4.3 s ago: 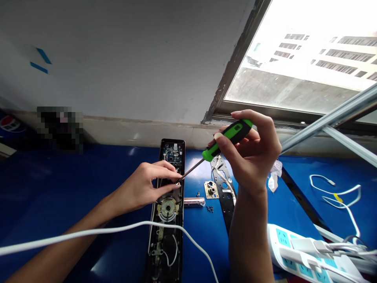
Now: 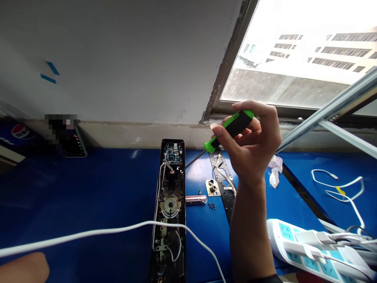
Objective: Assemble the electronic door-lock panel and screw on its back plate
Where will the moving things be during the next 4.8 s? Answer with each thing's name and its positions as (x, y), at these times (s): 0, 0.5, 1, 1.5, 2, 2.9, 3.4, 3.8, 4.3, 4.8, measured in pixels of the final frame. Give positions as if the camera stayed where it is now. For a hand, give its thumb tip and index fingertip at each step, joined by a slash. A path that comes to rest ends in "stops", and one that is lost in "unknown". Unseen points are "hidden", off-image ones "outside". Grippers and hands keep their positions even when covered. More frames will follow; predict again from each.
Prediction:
green and black screwdriver: (218, 141) (217, 143) (199, 147) (165, 157) (159, 160) (153, 161) (157, 164) (155, 168) (148, 167) (154, 168)
right hand: (215, 129)/(232, 112) (214, 131)/(231, 113) (191, 143)/(211, 116) (159, 158)/(155, 136) (146, 166)/(143, 145) (158, 154)/(138, 138) (152, 161)/(141, 145) (154, 163)/(142, 148) (160, 157)/(136, 141) (159, 163)/(143, 147)

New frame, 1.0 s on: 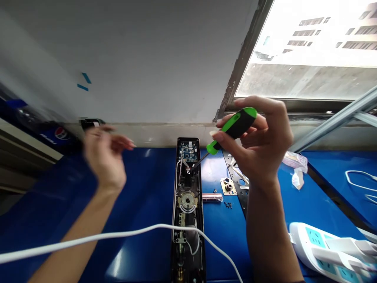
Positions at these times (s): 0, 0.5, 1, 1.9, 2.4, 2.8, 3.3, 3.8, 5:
green and black screwdriver: (221, 141) (187, 152) (181, 155) (177, 155) (181, 158) (180, 161) (173, 160) (179, 162) (181, 161)
right hand: (213, 138)/(234, 110) (180, 153)/(179, 132) (169, 161)/(168, 140) (181, 149)/(164, 134) (176, 155)/(167, 140) (178, 157)/(168, 143) (183, 152)/(163, 136) (182, 157)/(170, 142) (181, 153)/(167, 133)

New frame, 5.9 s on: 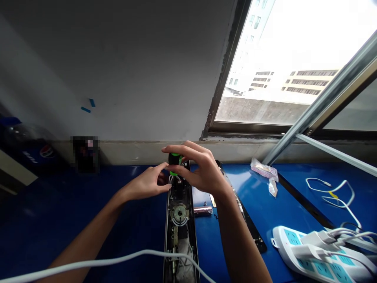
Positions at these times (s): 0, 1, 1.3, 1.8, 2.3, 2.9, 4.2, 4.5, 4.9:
green and black screwdriver: (174, 167) (209, 173) (211, 173) (211, 172) (211, 172) (210, 159) (192, 165) stops
left hand: (174, 185)/(174, 174) (194, 192)/(199, 190) (189, 187)/(193, 184) (190, 188)/(193, 186) (191, 191)/(195, 189) (189, 196)/(189, 196) (181, 192)/(185, 177) (183, 192)/(185, 175) (185, 194)/(187, 178)
right hand: (172, 164)/(161, 150) (203, 169)/(205, 163) (205, 168)/(206, 162) (207, 168)/(206, 160) (208, 164)/(206, 157) (210, 149)/(212, 139) (193, 157)/(183, 146) (195, 154)/(183, 143) (195, 158)/(186, 145)

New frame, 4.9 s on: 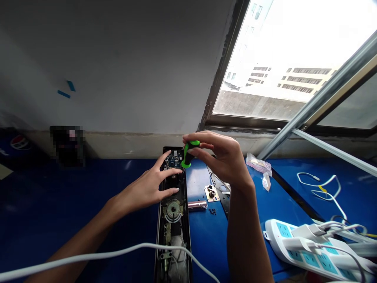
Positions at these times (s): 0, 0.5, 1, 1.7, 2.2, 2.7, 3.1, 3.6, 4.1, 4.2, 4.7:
green and black screwdriver: (187, 159) (188, 158) (188, 157) (187, 157) (188, 160) (187, 160) (187, 160) (197, 157) (208, 171) (208, 170) (210, 159)
left hand: (178, 190)/(182, 172) (179, 191)/(181, 175) (179, 191)/(181, 174) (179, 191)/(181, 174) (180, 190)/(181, 173) (179, 188)/(179, 173) (176, 188)/(178, 173) (177, 188)/(180, 171) (190, 195)/(195, 190) (189, 193)/(195, 188) (184, 204)/(187, 195)
right hand: (190, 151)/(180, 136) (189, 148)/(179, 134) (193, 147)/(180, 133) (190, 147)/(176, 131) (186, 151)/(177, 141) (182, 159)/(176, 147) (187, 159)/(176, 145) (194, 156)/(193, 140) (204, 169)/(205, 160) (203, 169)/(205, 161) (207, 153)/(213, 139)

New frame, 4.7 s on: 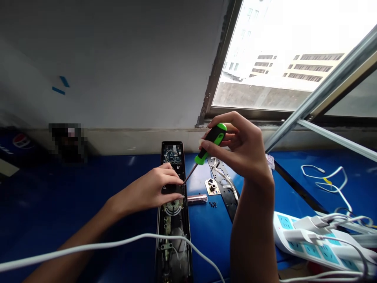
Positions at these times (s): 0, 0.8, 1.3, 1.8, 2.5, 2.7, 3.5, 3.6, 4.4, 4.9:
green and black screwdriver: (206, 152) (186, 159) (170, 159) (156, 164) (155, 163) (156, 164) (159, 161) (156, 161) (157, 162) (159, 163)
left hand: (182, 198)/(186, 189) (179, 191)/(172, 196) (161, 187)/(164, 181) unknown
right hand: (202, 145)/(209, 131) (180, 161)/(183, 138) (164, 161)/(162, 144) (150, 166)/(136, 148) (153, 163)/(138, 151) (150, 166)/(141, 152) (157, 157)/(145, 144) (162, 151)/(138, 137) (159, 155)/(140, 139) (157, 159)/(146, 140)

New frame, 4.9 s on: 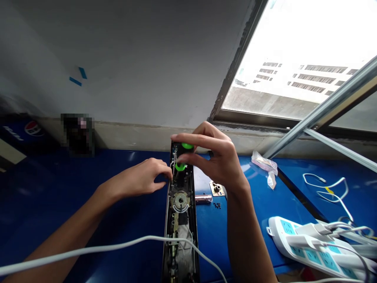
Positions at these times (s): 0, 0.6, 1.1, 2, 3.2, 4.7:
green and black screwdriver: (182, 160) (183, 159) (184, 160) (181, 162) (211, 168) (231, 151)
left hand: (167, 182)/(173, 184) (166, 182)/(173, 184) (166, 182)/(173, 184) (165, 182)/(173, 184) (189, 187)/(199, 188) (194, 189)/(192, 187)
right hand: (179, 156)/(171, 136) (182, 155)/(171, 138) (180, 154)/(171, 138) (187, 155)/(170, 139) (208, 162)/(204, 158) (234, 141)/(244, 125)

